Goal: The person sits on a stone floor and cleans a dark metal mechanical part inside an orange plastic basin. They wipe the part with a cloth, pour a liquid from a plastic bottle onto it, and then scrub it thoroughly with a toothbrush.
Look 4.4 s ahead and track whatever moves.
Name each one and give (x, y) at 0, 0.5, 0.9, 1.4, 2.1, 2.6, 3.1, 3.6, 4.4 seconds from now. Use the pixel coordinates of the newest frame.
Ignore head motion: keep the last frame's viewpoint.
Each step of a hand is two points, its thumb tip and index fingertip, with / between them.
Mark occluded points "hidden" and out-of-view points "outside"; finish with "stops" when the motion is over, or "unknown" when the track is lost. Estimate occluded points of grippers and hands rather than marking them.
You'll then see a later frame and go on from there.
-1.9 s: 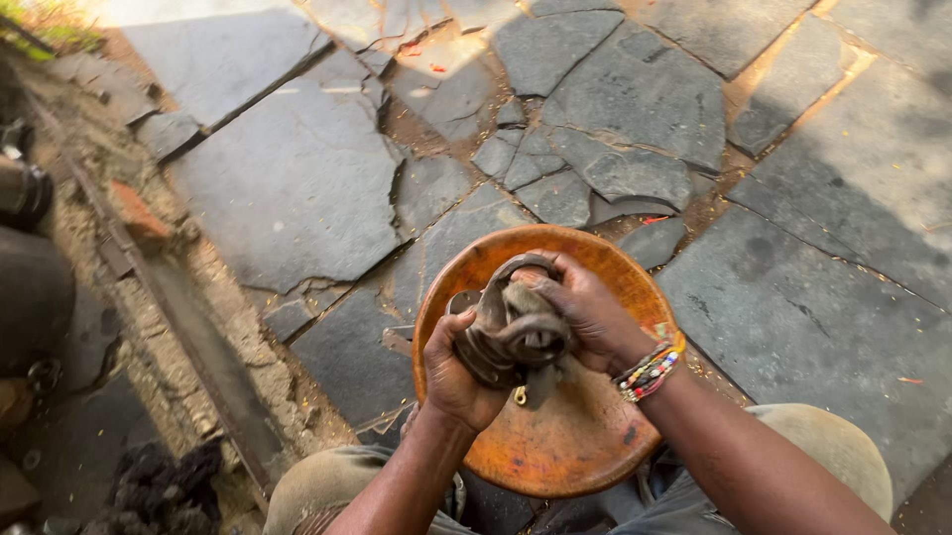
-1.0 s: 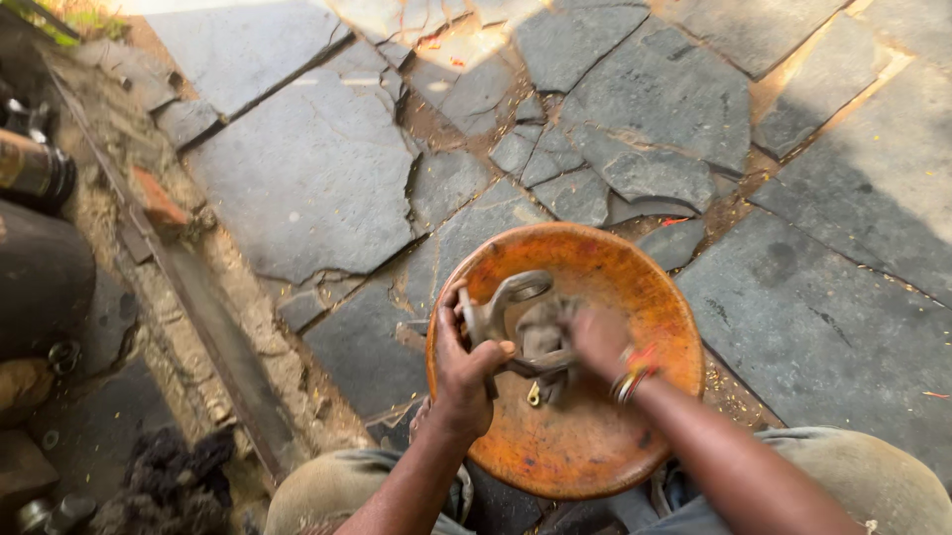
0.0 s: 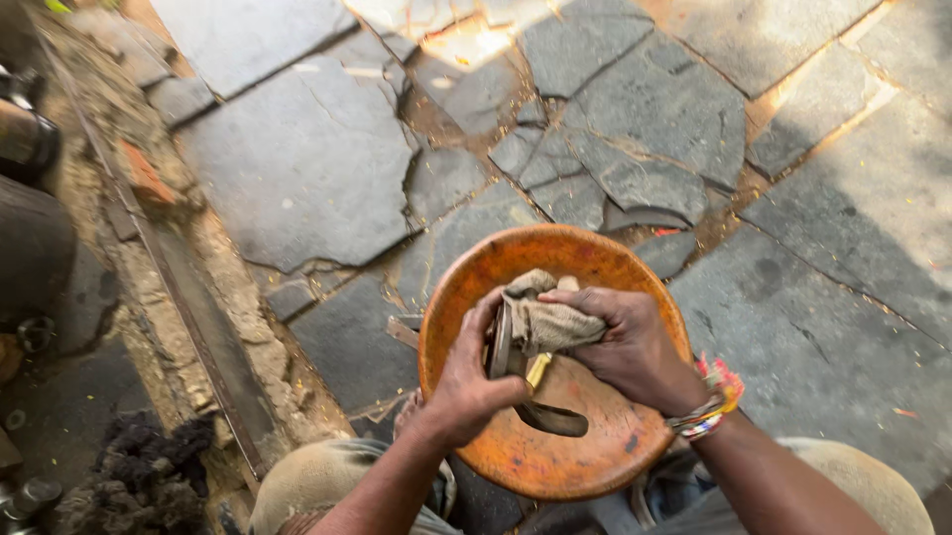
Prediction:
dark metal flange yoke: (518, 364) (511, 372) (520, 355) (513, 358) (524, 329) (520, 320) (507, 318) (507, 318) (519, 295)
grey-beige cloth rag: (547, 315) (527, 305) (576, 250) (548, 301) (576, 275) (555, 289) (683, 217) (687, 260) (635, 247)
yellow-handled knife: (538, 367) (538, 367) (538, 367) (538, 367) (538, 367) (538, 367) (524, 342) (535, 347) (527, 332)
left hand: (522, 386)/(505, 284) (502, 365)/(498, 298) (508, 372)/(494, 299) (501, 361)/(507, 284) (484, 289)/(507, 291) (498, 284)/(502, 299) (532, 383)/(535, 375) (530, 367)/(529, 364) (530, 329)/(521, 330)
right hand: (553, 347)/(540, 301) (547, 318)/(526, 296) (610, 246)/(602, 222) (569, 314)/(552, 282) (558, 290)/(562, 263) (544, 304)/(553, 282) (697, 215)/(701, 187) (715, 252)/(709, 214) (647, 234)/(638, 221)

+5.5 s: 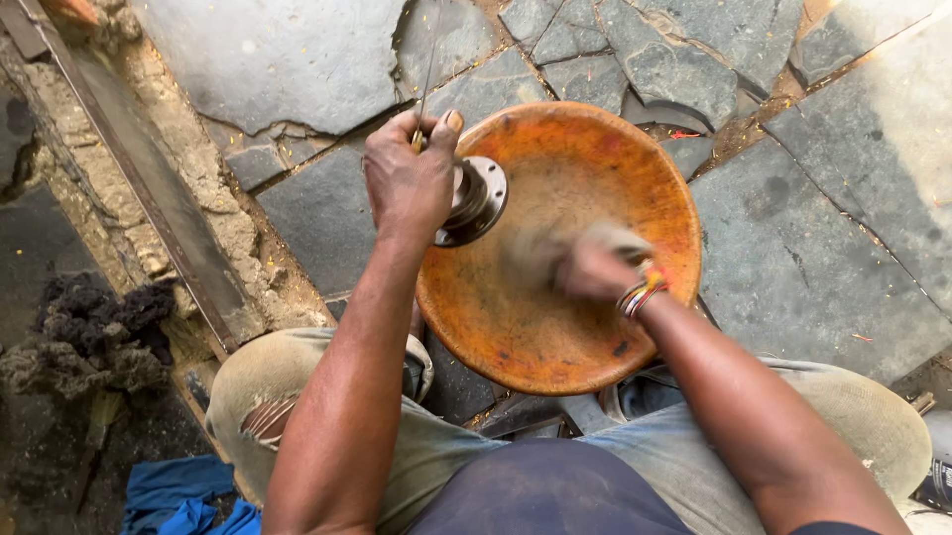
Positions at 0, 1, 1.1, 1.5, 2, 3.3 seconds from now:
dark metal flange yoke: (469, 198) (557, 254) (557, 259) (570, 241) stops
grey-beige cloth rag: (595, 250) (678, 270) (681, 271) (633, 249) (166, 503) (223, 516)
yellow-handled knife: (422, 111) (598, 249) (570, 234) (518, 198) outside (679, 205)
orange plastic basin: (556, 248) (528, 242) (527, 242) (563, 215) stops
left hand: (455, 117)/(446, 140) (576, 261)/(558, 263) (561, 235)/(552, 243) (555, 207)/(572, 211) outside/(68, 518) (478, 459)/(440, 373)
right hand: (557, 246)/(559, 221) (666, 260)/(694, 242) (669, 259)/(692, 244) (650, 247)/(641, 225) (543, 368)/(510, 310) (638, 224)/(639, 210)

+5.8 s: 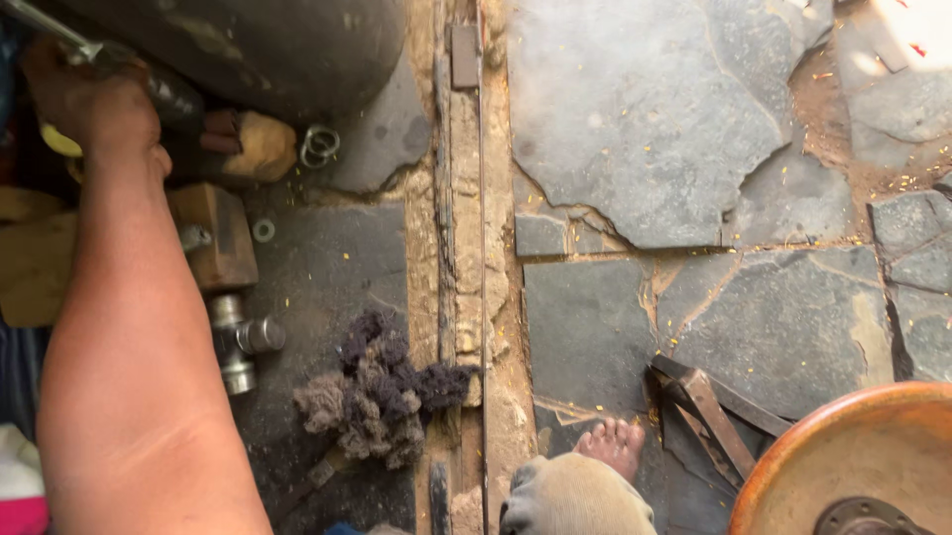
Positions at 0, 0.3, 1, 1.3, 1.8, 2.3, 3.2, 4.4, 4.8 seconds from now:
dark metal flange yoke: (866, 520) (866, 520) (866, 520) (872, 527) outside outside (833, 534) (826, 512) (816, 505)
clear plastic bottle: (134, 82) (107, 108) outside outside outside outside outside outside outside
left hand: (131, 83)/(61, 35) (135, 111)/(78, 96) outside outside outside outside outside outside outside

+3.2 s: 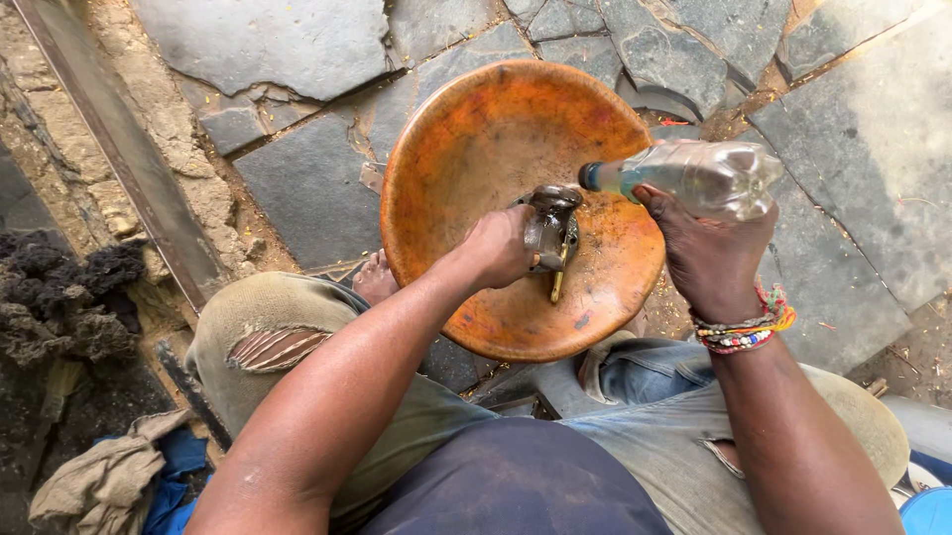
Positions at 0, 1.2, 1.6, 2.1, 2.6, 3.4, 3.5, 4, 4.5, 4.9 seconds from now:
dark metal flange yoke: (547, 227) (538, 215) (530, 214) (506, 203) (502, 198) (514, 202) (513, 202) (511, 222) (514, 219) (538, 224)
clear plastic bottle: (687, 175) (643, 209) (681, 183) (650, 172) (623, 175) (626, 165) (626, 167) (638, 174) (660, 179) (679, 177)
left hand: (533, 253)/(529, 223) (522, 262)/(533, 246) (502, 237)/(517, 235) (471, 201)/(470, 176) (459, 177)/(473, 190) (504, 217)/(472, 170) (501, 222)/(474, 170) (478, 214)/(488, 170) (496, 198)/(507, 161) (524, 210)/(522, 178)
right hand: (639, 190)/(673, 158) (600, 223)/(628, 188) (640, 198)/(670, 164) (607, 195)/(642, 146) (581, 191)/(611, 145) (585, 181)/(611, 144) (582, 184)/(608, 148) (591, 190)/(628, 144) (608, 195)/(645, 158) (628, 191)/(666, 147)

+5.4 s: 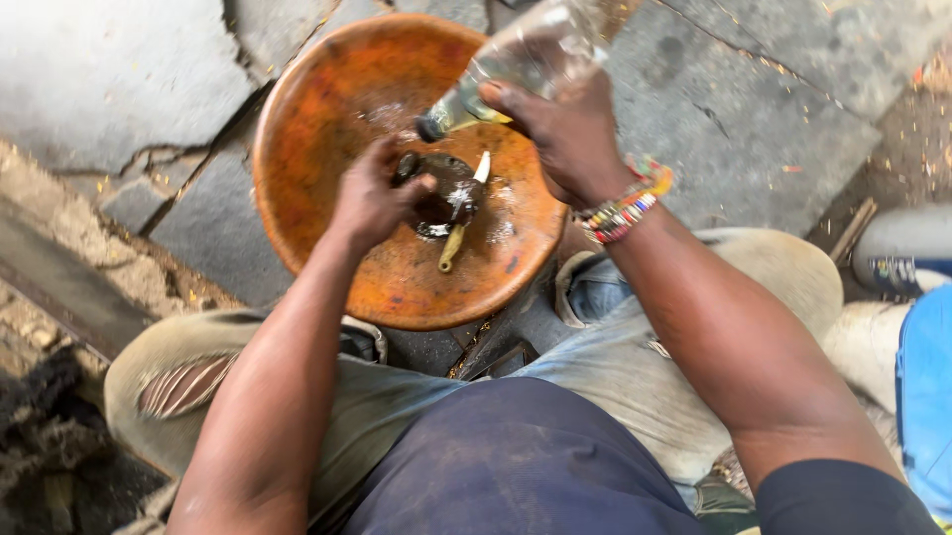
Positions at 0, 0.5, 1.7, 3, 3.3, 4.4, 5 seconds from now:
dark metal flange yoke: (439, 193) (444, 185) (449, 195) (432, 177) (429, 177) (422, 176) (419, 182)
clear plastic bottle: (509, 71) (584, 92) (455, 103) (469, 71) (468, 82) (449, 105) (476, 91)
left hand: (429, 178)/(398, 137) (289, 189)/(266, 181) (429, 194)/(411, 159) (407, 194)/(393, 171) (403, 217)/(401, 218) (427, 222)/(421, 196) (429, 186)/(405, 148)
right hand: (486, 90)/(501, 52) (576, 78)/(571, 97) (425, 137)/(445, 112) (434, 95)/(453, 62) (437, 112)/(457, 77) (421, 141)/(431, 102) (451, 113)/(468, 64)

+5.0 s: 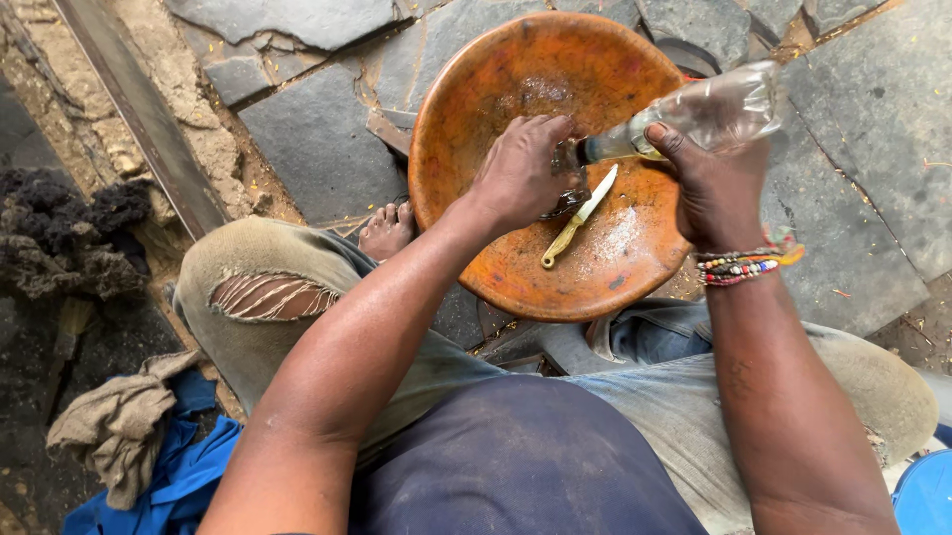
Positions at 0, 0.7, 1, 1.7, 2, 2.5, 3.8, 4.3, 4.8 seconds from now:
dark metal flange yoke: (568, 175) (544, 171) (540, 175) (546, 182) (549, 190) (551, 186) (556, 196) (557, 178) (531, 194)
clear plastic bottle: (687, 119) (657, 122) (641, 123) (678, 129) (682, 143) (678, 148) (698, 109) (698, 129) (663, 107)
left hand: (574, 182)/(570, 138) (509, 188)/(514, 164) (508, 184)/(508, 161) (525, 187)/(528, 161) (528, 193)/(533, 164) (521, 207)/(507, 157) (559, 137)/(571, 139) (532, 168)/(536, 172) (565, 129)/(563, 117)
right hand: (654, 128)/(689, 91) (608, 129)/(647, 89) (600, 133)/(637, 93) (642, 150)/(656, 128) (645, 147)/(666, 122) (633, 166)/(655, 146) (658, 131)/(677, 90) (636, 140)/(678, 94) (648, 111)/(639, 102)

